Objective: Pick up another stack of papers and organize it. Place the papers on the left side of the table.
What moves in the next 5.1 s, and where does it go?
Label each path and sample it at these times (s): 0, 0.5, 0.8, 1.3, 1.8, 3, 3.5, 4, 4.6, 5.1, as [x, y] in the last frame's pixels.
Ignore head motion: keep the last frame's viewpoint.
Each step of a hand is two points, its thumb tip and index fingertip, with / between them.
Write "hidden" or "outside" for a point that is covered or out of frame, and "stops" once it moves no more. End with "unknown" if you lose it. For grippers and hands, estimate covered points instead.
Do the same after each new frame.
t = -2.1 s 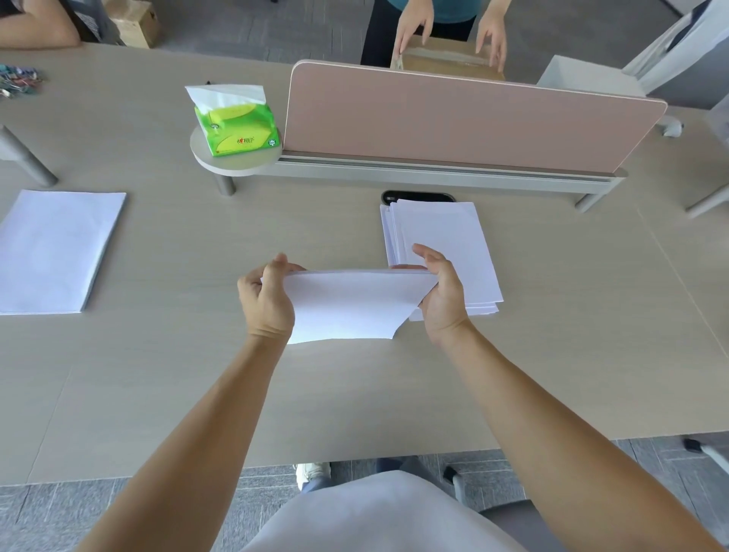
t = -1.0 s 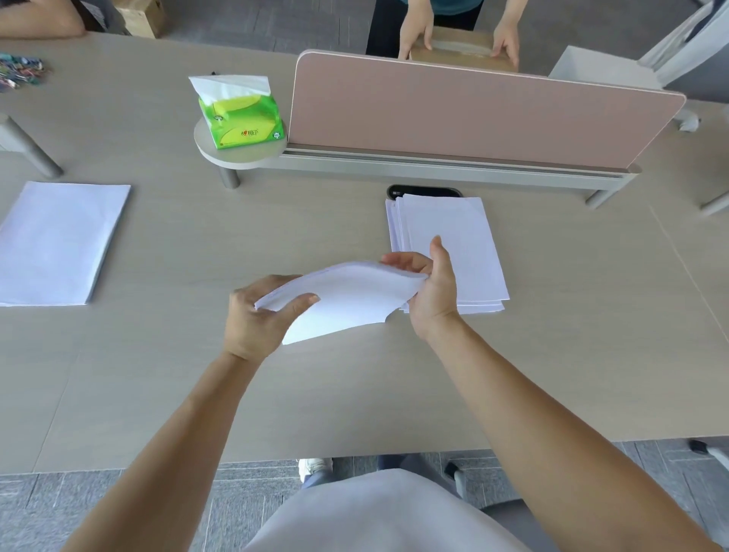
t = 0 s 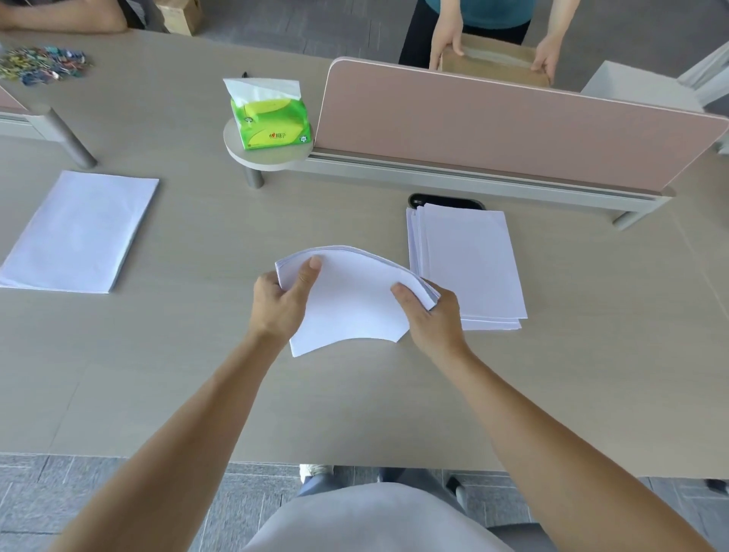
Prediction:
white paper stack: [351, 296] [342, 318] [341, 322] [346, 324] [356, 316] [229, 286] [214, 268] [212, 243] [217, 242] [208, 240]
left hand: [317, 258]/[314, 285] [303, 310]/[306, 304] [301, 315]/[306, 310] [311, 321]/[304, 297] [321, 321]/[302, 332] [165, 244]/[146, 276] [159, 230]/[161, 257] [162, 213]/[166, 231] [174, 215]/[161, 226] [169, 218]/[157, 230]
right hand: [393, 285]/[389, 293] [369, 311]/[378, 305] [370, 311]/[382, 304] [371, 315]/[372, 310] [391, 307]/[386, 313] [283, 239]/[288, 264] [261, 227]/[258, 240] [247, 211]/[246, 226] [245, 223]/[262, 237] [241, 223]/[247, 230]

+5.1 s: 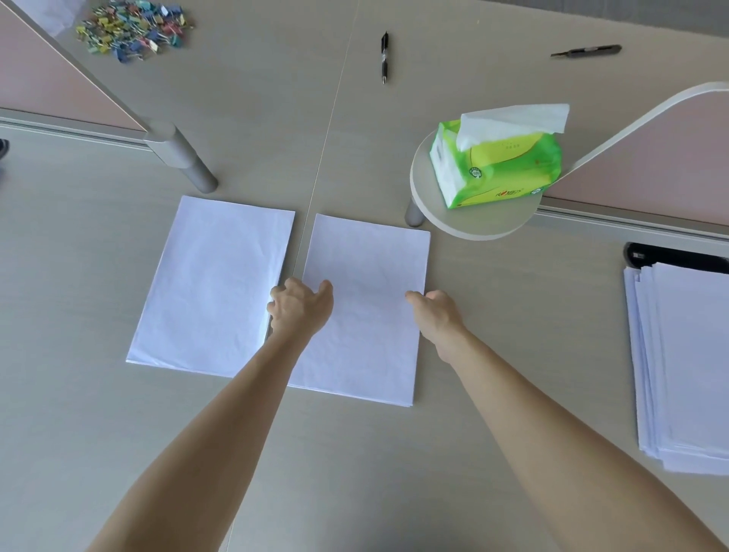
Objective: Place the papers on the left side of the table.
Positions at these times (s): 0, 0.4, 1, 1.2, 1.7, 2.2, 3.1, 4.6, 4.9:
loose pile of white paper: [683, 364] [683, 364] [683, 364] [683, 364] [702, 368] [599, 395] [556, 439] [566, 451] [577, 460]
left hand: [321, 284]/[299, 290] [401, 325]/[397, 344] [646, 412]/[627, 418] [683, 380]/[681, 403] [697, 377]/[690, 392] [611, 426]/[592, 431] [546, 457]/[534, 480] [526, 463]/[476, 447] [524, 469]/[493, 461]
right hand: [412, 295]/[424, 309] [526, 341]/[524, 350] outside outside outside [681, 419]/[683, 433] [595, 439]/[580, 434] [622, 461]/[615, 458] [628, 468]/[628, 467]

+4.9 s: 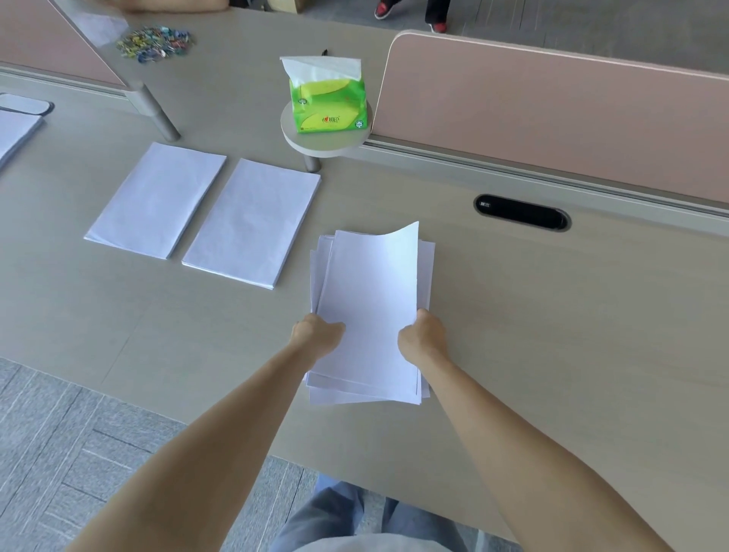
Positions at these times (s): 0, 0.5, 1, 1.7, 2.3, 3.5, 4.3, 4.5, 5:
loose pile of white paper: [369, 316] [370, 317] [378, 299] stops
white paper stack: hidden hidden [431, 260] [582, 313] [475, 278] [366, 326] [503, 225] [563, 271] [587, 289]
left hand: [335, 327]/[322, 329] [337, 329]/[320, 326] [387, 244]/[370, 250] [547, 294]/[546, 290] [447, 262]/[439, 270] [329, 306]/[323, 318] [455, 236]/[448, 245] [516, 288]/[507, 276] [557, 286]/[547, 264]
right hand: [417, 336]/[413, 331] [402, 317]/[418, 311] [470, 296]/[466, 271] [606, 320]/[627, 310] [520, 240]/[520, 257] [393, 302]/[407, 297] [534, 234]/[534, 228] [586, 281]/[606, 268] [609, 301]/[630, 290]

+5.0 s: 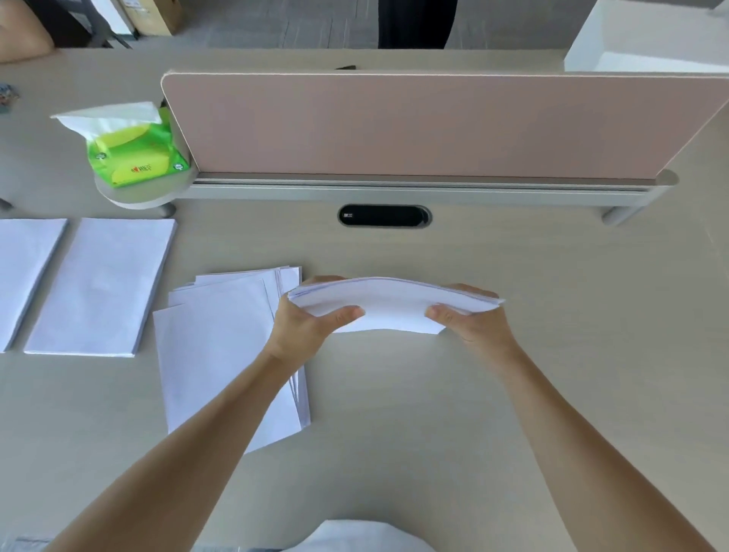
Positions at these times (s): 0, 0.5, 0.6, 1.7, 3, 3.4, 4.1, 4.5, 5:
white paper stack: [393, 304] [390, 298] [392, 296] [392, 287] [396, 301] [402, 300] [395, 282] [386, 300] [385, 297]
left hand: [362, 309]/[352, 287] [364, 301]/[356, 283] [361, 296]/[354, 279] [367, 271]/[365, 277] [361, 276]/[351, 294] [365, 298]/[354, 314] [356, 254]/[351, 269] [357, 259]/[353, 278] [343, 265]/[331, 275]
right hand: [419, 310]/[429, 297] [420, 306]/[425, 283] [426, 301]/[427, 276] [438, 262]/[425, 247] [443, 290]/[438, 271] [439, 297]/[434, 303] [438, 253]/[435, 254] [437, 268]/[443, 284] [427, 275]/[424, 284]

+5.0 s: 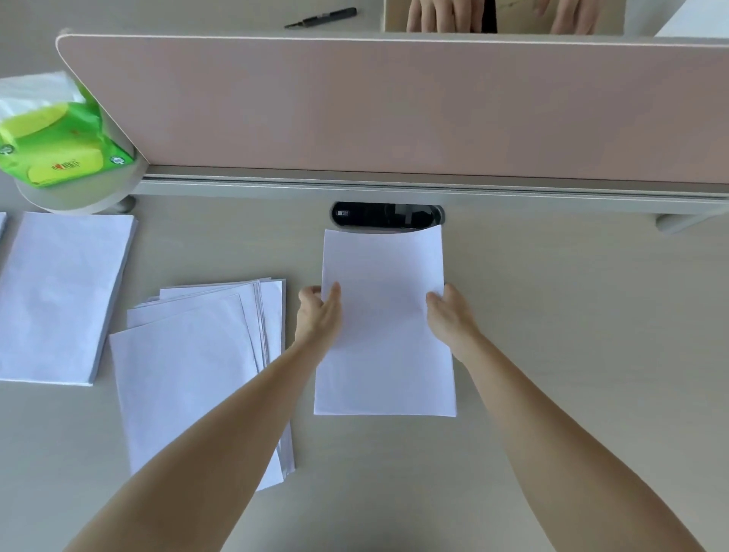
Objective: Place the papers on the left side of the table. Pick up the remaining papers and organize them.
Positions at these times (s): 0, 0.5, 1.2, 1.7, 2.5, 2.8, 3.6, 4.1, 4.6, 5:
loose pile of white paper: [196, 370] [196, 370] [196, 370] [196, 370] [218, 393] [211, 400] [200, 397] [209, 391] stops
white paper stack: hidden hidden hidden hidden hidden hidden hidden [194, 397] [178, 403] [577, 492]
left hand: [334, 283]/[321, 290] [337, 286]/[331, 307] [316, 285]/[315, 311] [121, 389]/[115, 400] [159, 401]/[157, 410] [156, 404]/[161, 409] [132, 399]/[134, 406] [143, 390]/[135, 393] [109, 370]/[117, 397] [473, 491]/[475, 498]
right hand: [436, 296]/[432, 304] [430, 298]/[447, 301] [429, 297]/[455, 289] [240, 384]/[254, 391] [253, 386]/[266, 376] [245, 378]/[246, 385] [214, 373]/[245, 361] [236, 361]/[231, 365] [259, 416]/[258, 388] [637, 533]/[636, 517]

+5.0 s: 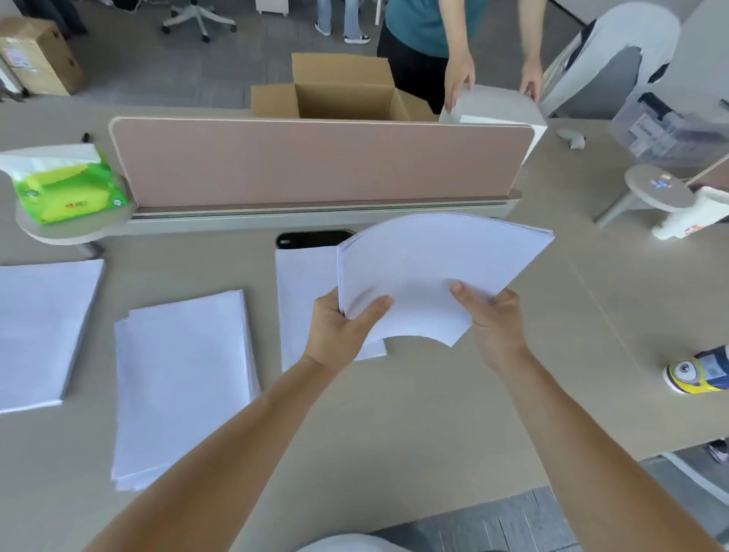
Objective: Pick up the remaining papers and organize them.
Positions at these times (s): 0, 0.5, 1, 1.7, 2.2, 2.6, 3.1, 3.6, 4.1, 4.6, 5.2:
white paper stack: [424, 273] [493, 323] [488, 319] [487, 327] [481, 326] [483, 331] [552, 301] [586, 279] [566, 309] [551, 279] [543, 283]
left hand: [385, 299]/[385, 291] [466, 316]/[465, 320] [459, 311]/[453, 315] [463, 323]/[458, 314] [457, 320]/[452, 312] [455, 325]/[447, 328] [523, 257]/[517, 268] [554, 244]/[530, 273] [534, 284]/[524, 296] [523, 259]/[514, 267] [518, 268]/[503, 282]
right hand: [450, 284]/[448, 278] [516, 313]/[518, 313] [502, 322]/[509, 310] [512, 325]/[517, 309] [507, 331]/[511, 310] [510, 332]/[511, 317] [624, 259]/[613, 255] [630, 249]/[647, 269] [584, 271]/[598, 280] [575, 268]/[582, 269] [572, 281]/[575, 283]

